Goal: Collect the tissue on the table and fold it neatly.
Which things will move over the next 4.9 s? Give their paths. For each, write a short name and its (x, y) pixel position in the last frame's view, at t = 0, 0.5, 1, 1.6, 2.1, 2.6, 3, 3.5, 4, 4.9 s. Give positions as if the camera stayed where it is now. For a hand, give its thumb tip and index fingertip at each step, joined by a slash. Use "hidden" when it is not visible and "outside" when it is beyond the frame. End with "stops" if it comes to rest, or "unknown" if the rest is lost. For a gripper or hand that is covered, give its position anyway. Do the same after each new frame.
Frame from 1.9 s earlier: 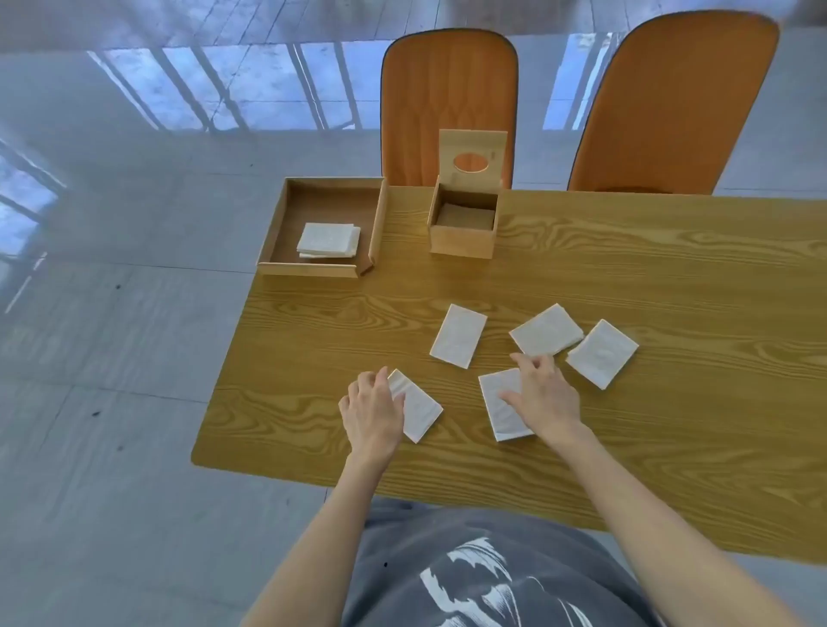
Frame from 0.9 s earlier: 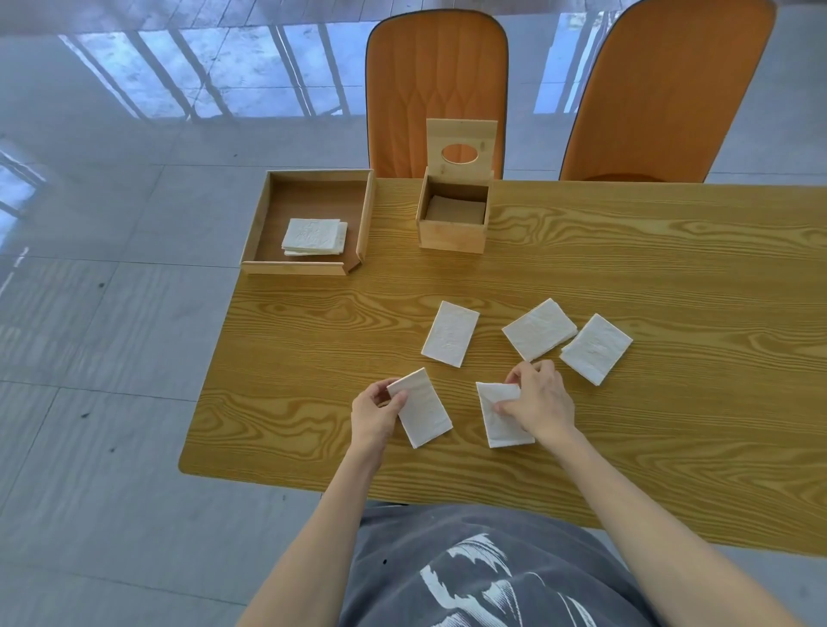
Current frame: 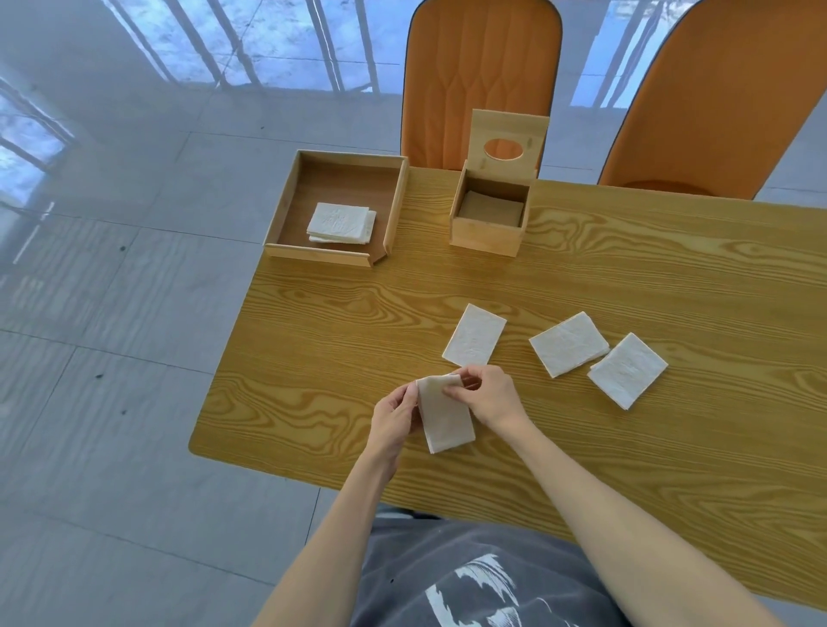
folded white tissue: (439, 415) (428, 394) (420, 384) (414, 390) (443, 377) (473, 365) (478, 362) (471, 359) (478, 366) (486, 366)
folded white tissue: (474, 336) (474, 336) (472, 341) (436, 377) hidden hidden hidden hidden hidden hidden
folded white tissue: (569, 344) (569, 344) (569, 344) (569, 344) (569, 344) (562, 345) (559, 345) (518, 359) hidden hidden
left hand: (417, 384)/(434, 389) (409, 384)/(402, 373) (387, 357)/(403, 364) (387, 352)/(405, 360) (432, 360)/(422, 351) (460, 355)/(449, 340) (462, 349)/(455, 335) (441, 325)/(463, 336) (473, 346)/(460, 339) (474, 353)/(463, 343)
right hand: (445, 388)/(450, 384) (475, 329)/(500, 307) (488, 325)/(496, 316) (437, 357)/(435, 351) (445, 355)/(447, 347) (575, 322)/(600, 317) (570, 329)/(587, 320) (519, 339)/(512, 322) (473, 338)/(472, 327) (619, 354)/(641, 352)

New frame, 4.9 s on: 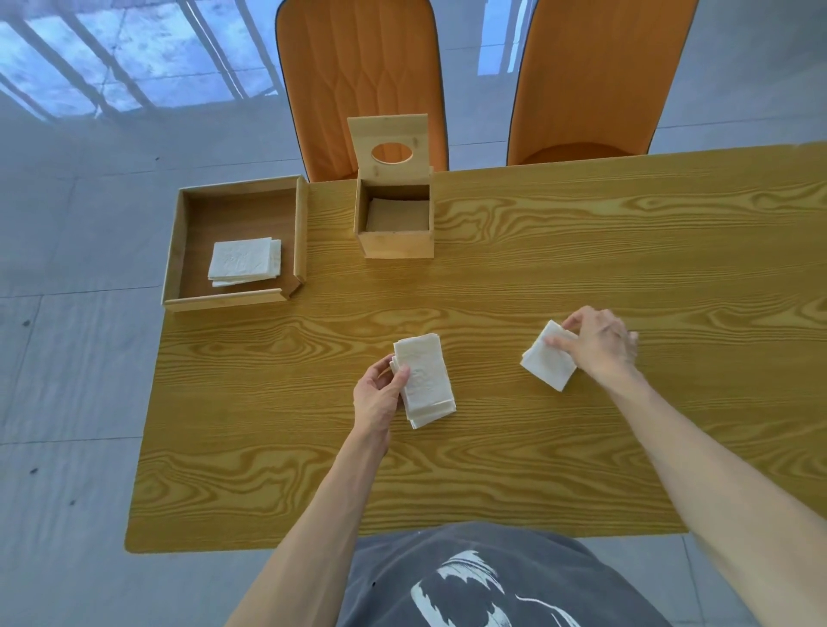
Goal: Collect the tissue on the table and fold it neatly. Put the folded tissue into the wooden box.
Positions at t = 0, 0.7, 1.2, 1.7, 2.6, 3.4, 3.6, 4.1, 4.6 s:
folded white tissue: (424, 380) (415, 380) (425, 386) (422, 377) (417, 380) (422, 378) (426, 381) (417, 361) (387, 232)
folded white tissue: (550, 357) (455, 373) hidden hidden hidden hidden hidden hidden hidden
left hand: (410, 369)/(398, 360) (397, 357)/(403, 356) (401, 358)/(399, 354) (406, 371)/(392, 353) (400, 397)/(391, 359) (407, 405)/(398, 347) (409, 406)/(404, 352) (398, 359)/(400, 350) (360, 212)/(361, 209)
right hand: (549, 335)/(570, 327) (443, 352)/(442, 339) (409, 359)/(413, 347) (420, 352)/(434, 324) (435, 395)/(433, 378) (442, 392)/(434, 375) (444, 397)/(436, 380) (436, 358)/(437, 351) (412, 218)/(421, 209)

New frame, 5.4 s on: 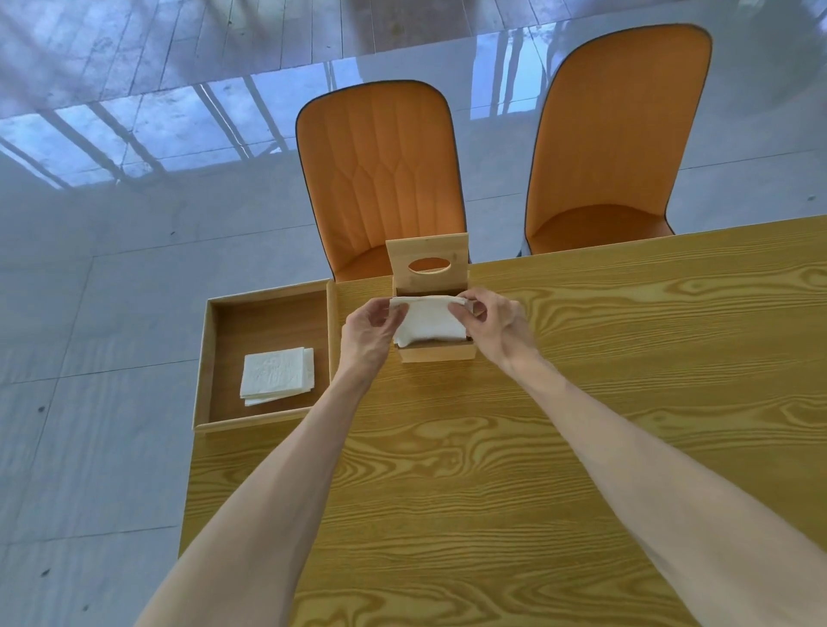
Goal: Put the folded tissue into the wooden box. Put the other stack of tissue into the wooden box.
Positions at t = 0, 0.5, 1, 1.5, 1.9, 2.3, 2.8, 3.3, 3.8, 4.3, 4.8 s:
stack of white tissues: (277, 375) (277, 375) (277, 375) (277, 375) (277, 375) (273, 376) (268, 388) (274, 377) (295, 354) (400, 345) (434, 322)
left hand: (406, 301)/(403, 303) (411, 298)/(404, 303) (407, 302)/(386, 290) (274, 346)/(260, 338) (234, 355)/(213, 355) (241, 365)/(225, 364) (250, 391)/(253, 386) (258, 393)/(257, 376) (268, 350)/(274, 349) (368, 335)/(369, 329) (406, 308)/(398, 309)
right hand: (453, 302)/(462, 298) (457, 296)/(465, 297) (454, 295)/(467, 288) (366, 318)/(367, 310) (275, 371)/(306, 350) (288, 367)/(308, 360) (280, 381)/(288, 368) (298, 374)/(292, 356) (316, 344)/(323, 331) (428, 337)/(436, 325) (464, 305)/(473, 301)

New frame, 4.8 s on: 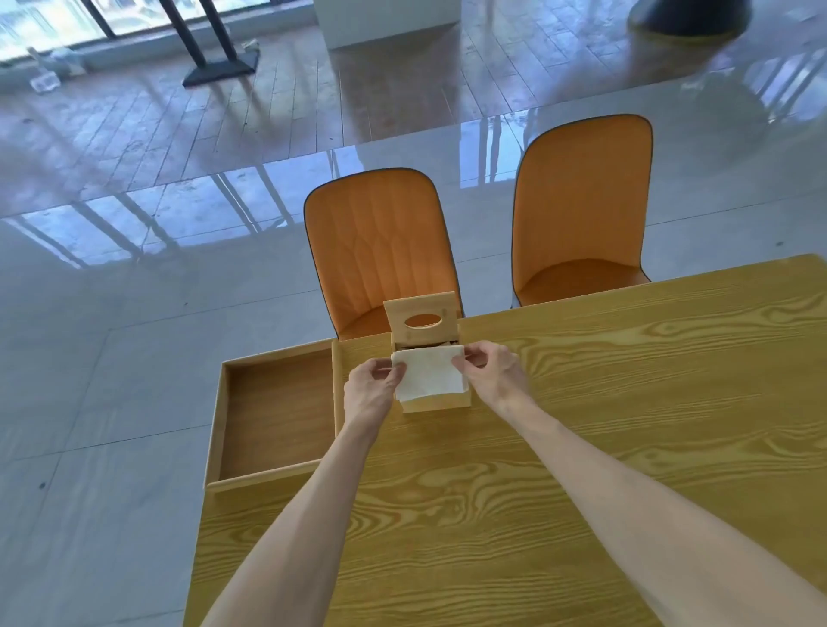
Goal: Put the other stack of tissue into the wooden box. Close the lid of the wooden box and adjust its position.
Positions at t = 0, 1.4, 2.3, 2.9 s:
wooden box lid with oval hole: (423, 319) (423, 318) (424, 339) (426, 357)
left hand: (403, 359)/(396, 361) (378, 300)/(388, 333) (389, 346)/(386, 357) (397, 383)/(387, 376)
right hand: (455, 354)/(464, 351) (455, 278)/(459, 314) (457, 332)/(464, 342) (459, 373)/(469, 366)

